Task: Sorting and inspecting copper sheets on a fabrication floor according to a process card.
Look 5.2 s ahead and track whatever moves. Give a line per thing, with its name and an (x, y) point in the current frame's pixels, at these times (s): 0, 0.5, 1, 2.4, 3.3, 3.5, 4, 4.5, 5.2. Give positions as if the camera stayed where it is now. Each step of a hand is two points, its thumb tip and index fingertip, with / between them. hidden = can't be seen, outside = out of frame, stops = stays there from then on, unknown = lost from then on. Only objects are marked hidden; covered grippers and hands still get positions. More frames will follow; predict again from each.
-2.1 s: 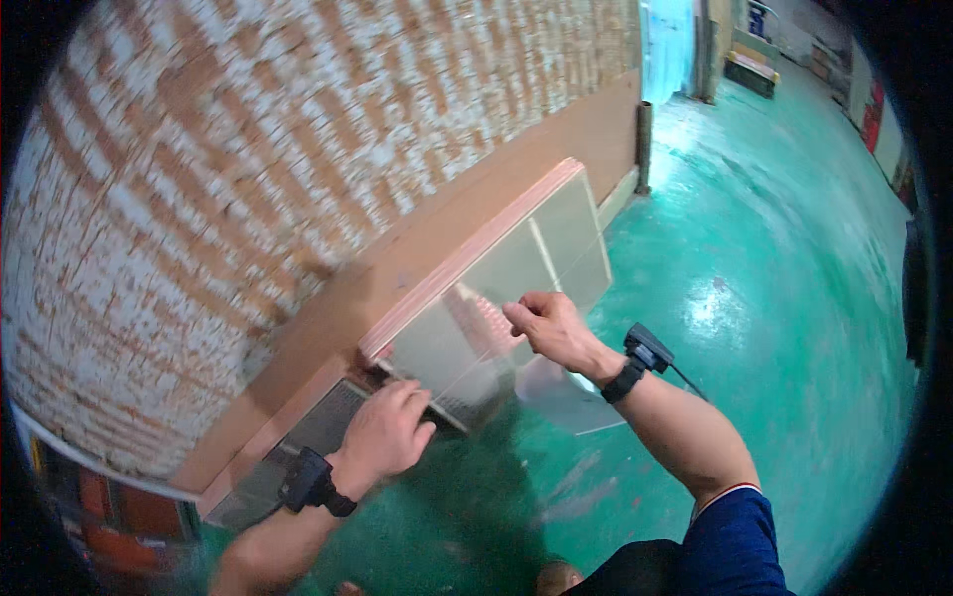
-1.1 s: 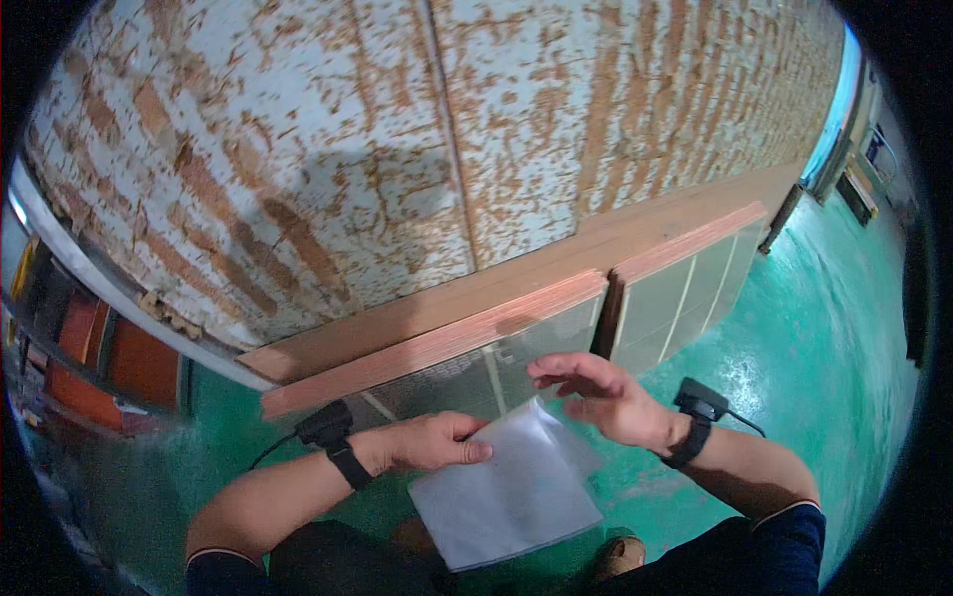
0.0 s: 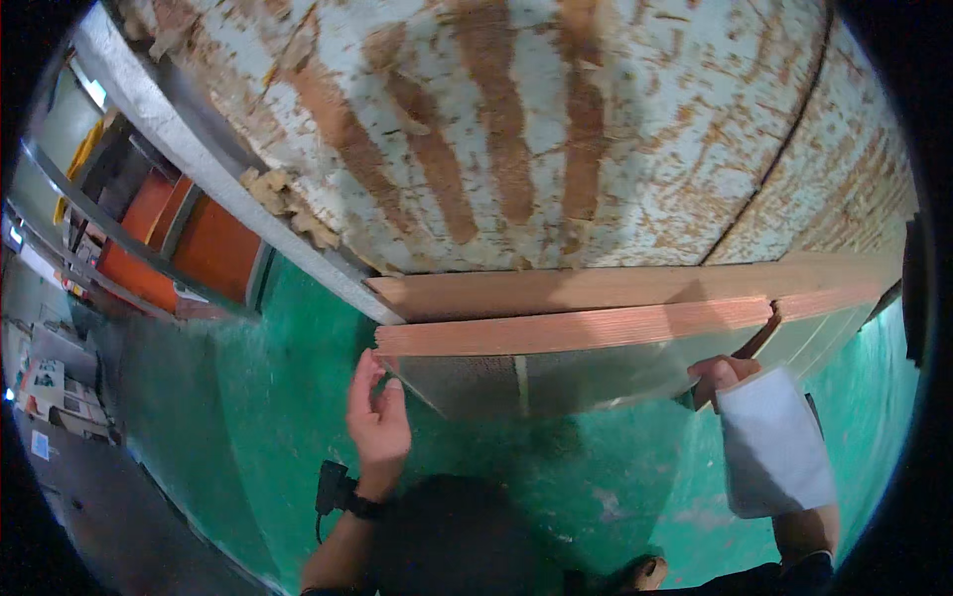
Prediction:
process card in clear plastic sleeve: (774, 443) (643, 463) (645, 477) (644, 478) (636, 478) stops
stack of copper sheets: (558, 365) (533, 380) (534, 390) stops
left hand: (390, 390)/(364, 358) (380, 394)/(369, 375) (363, 390)/(368, 390) (360, 393)/(365, 376) (362, 382)/(368, 365) stops
right hand: (700, 374)/(690, 377) (637, 383)/(633, 347) (629, 399)/(631, 372) (614, 401)/(619, 357) (615, 406)/(617, 389) (612, 405)/(611, 365) (610, 402)/(610, 350) (611, 402)/(608, 359) (609, 408)/(604, 368)

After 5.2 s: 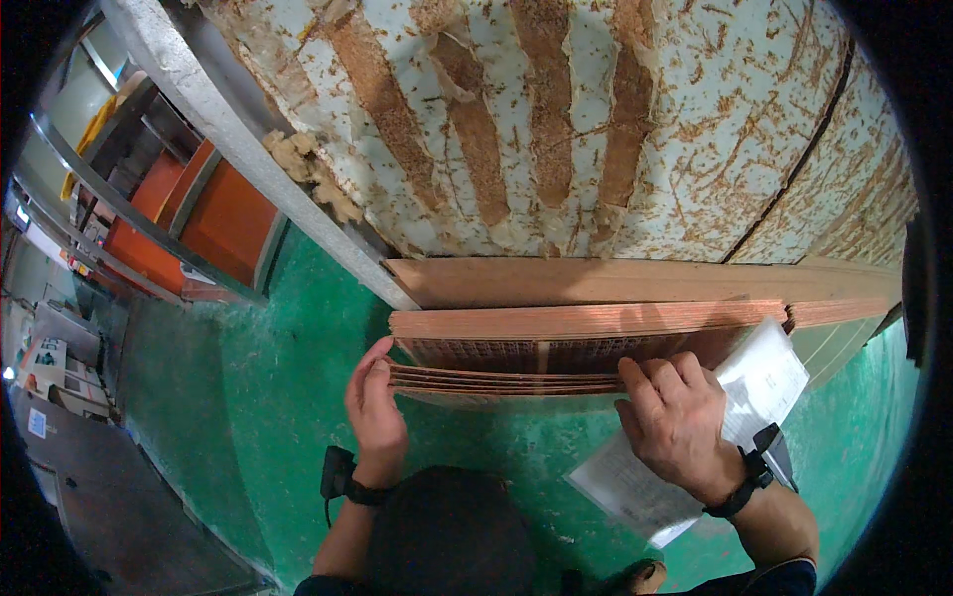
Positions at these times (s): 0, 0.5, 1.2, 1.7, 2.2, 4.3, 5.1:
right hand: (630, 406)/(629, 364) (621, 406)/(631, 343) (623, 406)/(630, 353) (623, 405)/(630, 356) (625, 404)/(627, 360) (630, 393)/(640, 334) (631, 394)/(639, 342)

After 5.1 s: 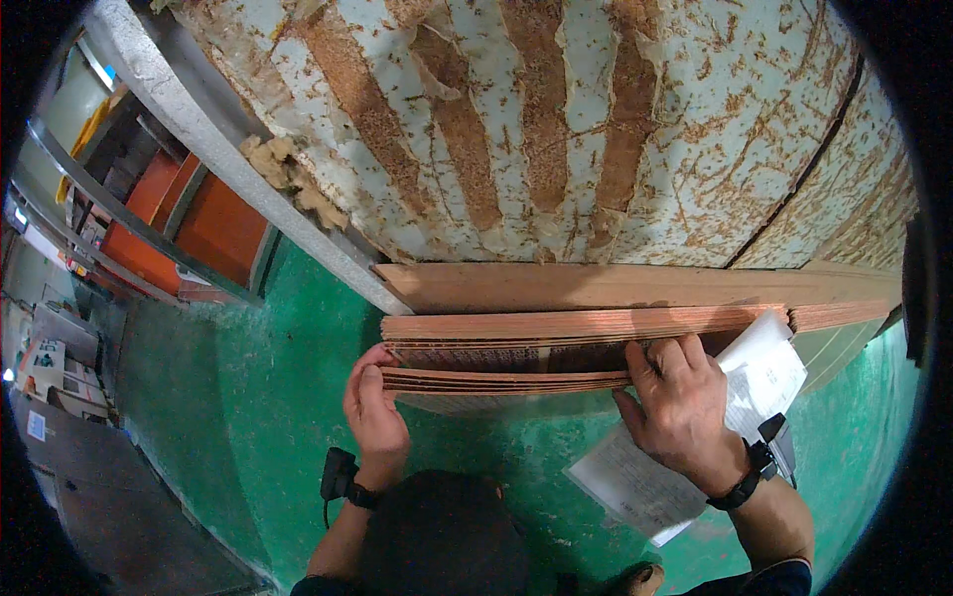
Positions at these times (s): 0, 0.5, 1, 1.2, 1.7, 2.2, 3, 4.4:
right hand: (630, 400)/(638, 348) (633, 403)/(638, 346) (630, 399)/(638, 368) (632, 398)/(638, 343) (630, 399)/(638, 343) (633, 403)/(638, 348) (633, 401)/(638, 355) (629, 400)/(637, 375)

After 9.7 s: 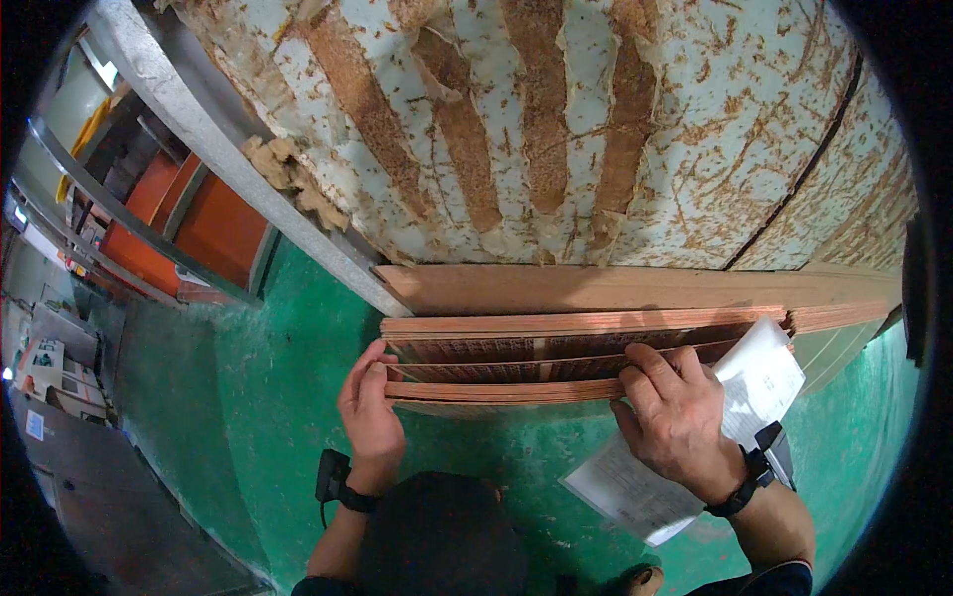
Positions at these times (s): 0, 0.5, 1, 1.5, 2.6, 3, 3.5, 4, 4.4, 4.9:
left hand: (375, 365)/(381, 342) (372, 368)/(382, 361) (375, 362)/(383, 343) (374, 361)/(381, 357) (373, 364)/(379, 355) (375, 364)/(385, 357) (388, 362)/(390, 352) (401, 372)/(403, 368) (400, 378)/(398, 374) (376, 342)/(379, 335)
right hand: (630, 404)/(631, 378) (633, 407)/(635, 357) (628, 410)/(634, 364) (630, 406)/(632, 365) (630, 408)/(631, 371) (631, 410)/(631, 375) (631, 412)/(631, 384) (630, 412)/(631, 383) (629, 412)/(631, 376) (631, 410)/(627, 374)

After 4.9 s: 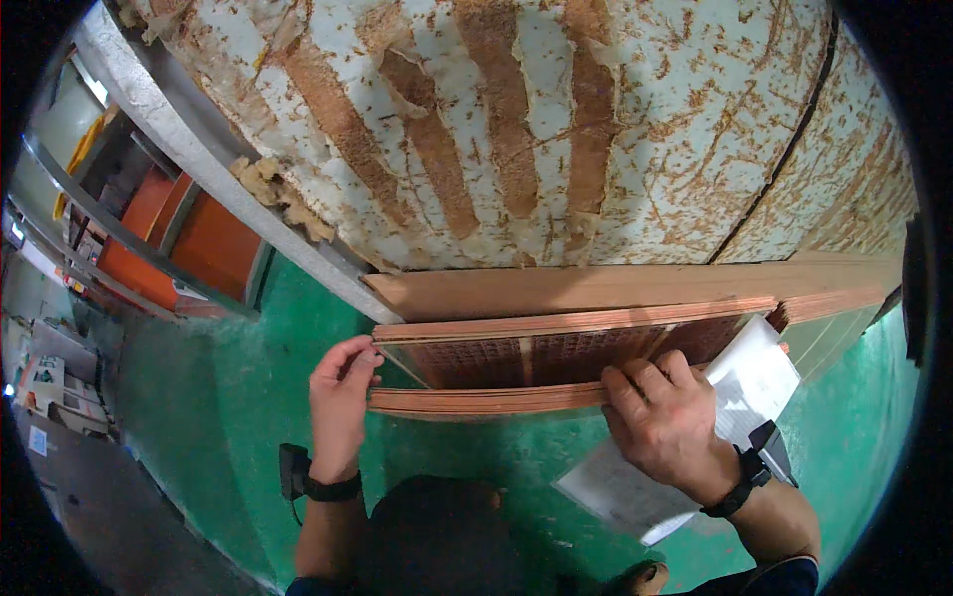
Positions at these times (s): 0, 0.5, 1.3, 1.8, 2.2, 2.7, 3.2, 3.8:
left hand: (368, 349)/(371, 343) (370, 335)/(379, 348) (378, 350)/(379, 348) (374, 358)/(376, 346) (372, 358)/(374, 345) (367, 357)/(373, 349) (358, 355)/(371, 363) (371, 349)/(373, 345)

